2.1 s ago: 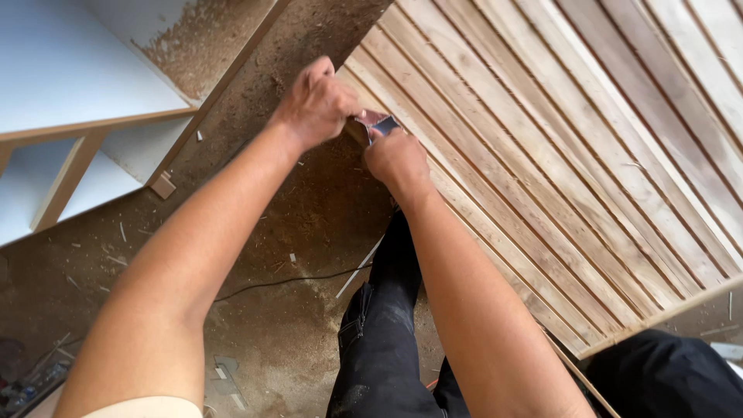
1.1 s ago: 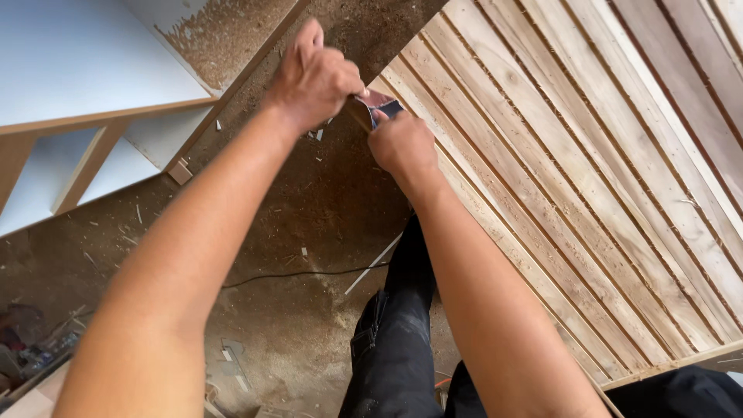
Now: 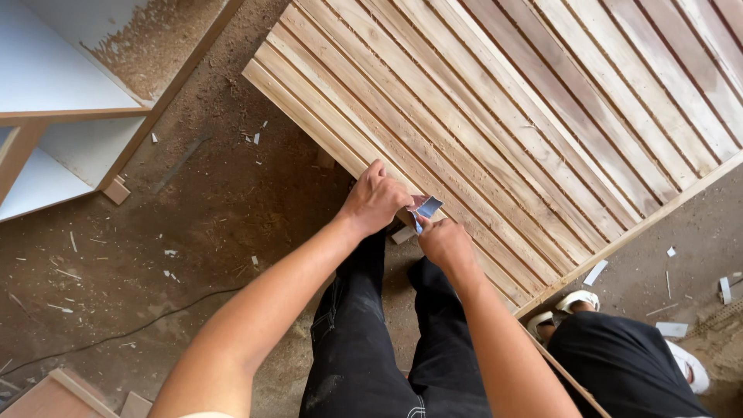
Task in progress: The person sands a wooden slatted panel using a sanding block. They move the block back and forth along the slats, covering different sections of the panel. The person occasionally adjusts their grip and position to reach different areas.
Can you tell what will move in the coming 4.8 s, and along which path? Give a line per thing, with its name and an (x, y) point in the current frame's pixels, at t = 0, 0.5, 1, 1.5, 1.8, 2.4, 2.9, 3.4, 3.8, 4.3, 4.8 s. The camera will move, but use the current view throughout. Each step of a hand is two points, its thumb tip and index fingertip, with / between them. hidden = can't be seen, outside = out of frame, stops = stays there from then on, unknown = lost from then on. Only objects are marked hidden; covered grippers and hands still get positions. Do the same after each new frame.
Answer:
folded reddish-brown sandpaper: (423, 209) (419, 210) (411, 207) (415, 206) (425, 213) (438, 221) (487, 270) (532, 320) (541, 344) (506, 353) (477, 346)
long thin wooden stick: (543, 352) (549, 327) (548, 338) (555, 337) (553, 347) (559, 367) (585, 405) outside outside outside outside
left hand: (390, 199)/(402, 209) (408, 214)/(399, 198) (396, 190)/(398, 186) (390, 206)/(406, 193) (408, 203)/(405, 210) (418, 212)/(419, 225) (481, 264)/(483, 273) (516, 302)/(520, 313) (528, 326)/(521, 335) (497, 339)/(496, 345) (503, 299)/(494, 243)
right hand: (424, 216)/(438, 234) (422, 217)/(439, 239) (425, 217)/(434, 247) (422, 219)/(437, 236) (424, 210)/(439, 224) (432, 225)/(440, 239) (482, 271)/(489, 286) (534, 322)/(536, 336) (544, 341)/(552, 359) (499, 367)/(514, 358) (489, 368)/(487, 359)

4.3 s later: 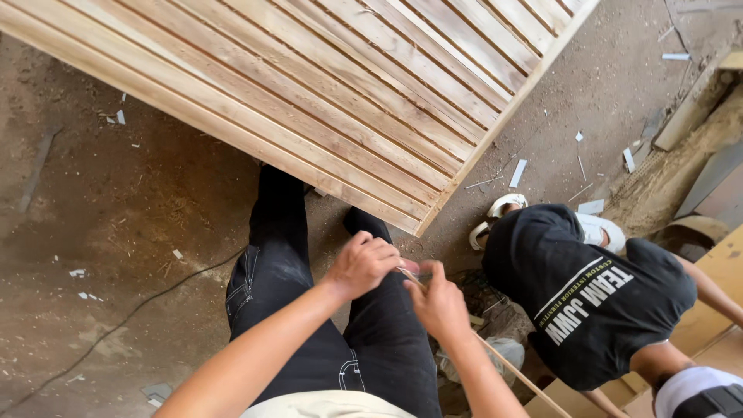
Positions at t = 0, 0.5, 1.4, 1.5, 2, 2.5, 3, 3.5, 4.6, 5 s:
folded reddish-brown sandpaper: (407, 269) (388, 271) (389, 265) (391, 263) (395, 227) (310, 35) (305, 5) (290, 13) (316, 91) (290, 83)
long thin wooden stick: (515, 372) (495, 359) (488, 353) (490, 352) (499, 325) (440, 83) outside outside stops
left hand: (394, 258)/(395, 265) (394, 216)/(367, 159) (357, 133)/(333, 93) (369, 138)/(335, 87) (300, 92)/(260, 51) (283, 83)/(250, 48) (279, 81)/(246, 42) (278, 85)/(243, 41) (265, 83)/(223, 47) (191, 69)/(138, 47)
right hand: (407, 284)/(422, 271) (401, 289)/(401, 281) (402, 283)/(400, 275) (404, 280)/(401, 272) (403, 248)/(400, 236) (343, 62)/(338, 24) outside (292, 40)/outside (313, 100)/(319, 91) (297, 77)/(291, 89)

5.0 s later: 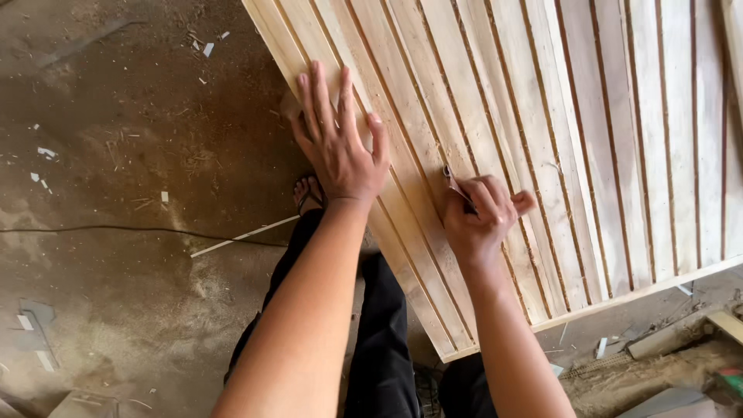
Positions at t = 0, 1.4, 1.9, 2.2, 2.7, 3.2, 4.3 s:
folded reddish-brown sandpaper: (457, 188) (401, 26) outside outside outside outside (421, 90)
right hand: (460, 180)/(449, 188) (390, 7)/(393, 41) outside outside outside outside (424, 101)/(422, 100)

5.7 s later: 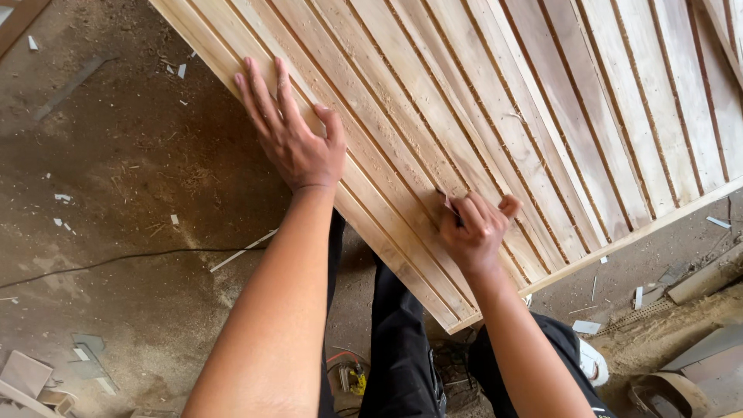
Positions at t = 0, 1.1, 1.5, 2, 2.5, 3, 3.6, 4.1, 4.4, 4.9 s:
folded reddish-brown sandpaper: (449, 204) (495, 270) (510, 288) (516, 294) (524, 310) (519, 302) (502, 284) (503, 285) (497, 275) (490, 274)
left hand: (314, 105)/(273, 60) (420, 205)/(399, 168) stops
right hand: (456, 198)/(448, 216) (498, 266)/(494, 278) (512, 283)/(513, 295) (521, 291)/(518, 299) (530, 310)/(527, 320) (519, 294)/(516, 302) (504, 277)/(502, 285) (506, 278)/(503, 286) (497, 269)/(495, 275) (496, 268)/(490, 274)

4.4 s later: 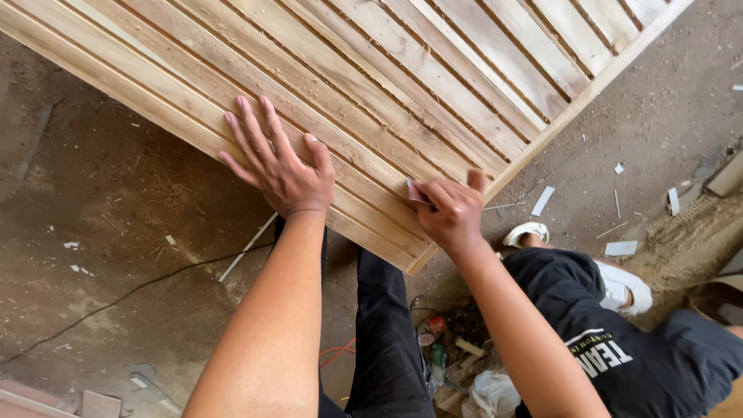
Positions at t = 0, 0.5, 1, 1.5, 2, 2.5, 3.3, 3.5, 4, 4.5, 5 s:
folded reddish-brown sandpaper: (418, 193) (412, 193) (435, 208) (412, 187) (387, 171) (368, 157) (381, 164) (340, 141) (416, 195) (483, 204) (465, 193)
right hand: (418, 186)/(415, 193) (417, 186)/(412, 194) (433, 203)/(435, 208) (412, 186)/(413, 191) (390, 170)/(390, 175) (375, 153)/(376, 164) (388, 172)/(384, 175) (351, 143)/(343, 148) (426, 194)/(415, 200) (471, 199)/(480, 198) (459, 185)/(464, 189)

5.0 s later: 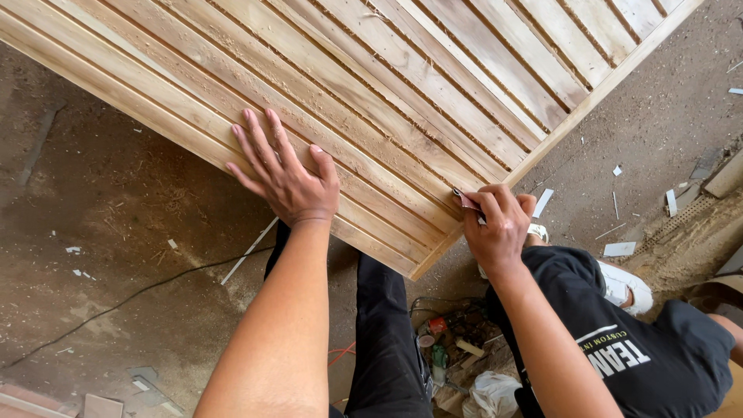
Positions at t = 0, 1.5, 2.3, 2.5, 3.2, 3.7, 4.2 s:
folded reddish-brown sandpaper: (468, 202) (448, 192) (469, 207) (444, 183) (449, 192) (424, 172) (460, 193)
right hand: (462, 195)/(466, 198) (451, 188)/(446, 194) (473, 199)/(466, 202) (450, 180)/(443, 183) (447, 183)/(447, 192) (424, 168)/(423, 167) (454, 183)/(460, 189)

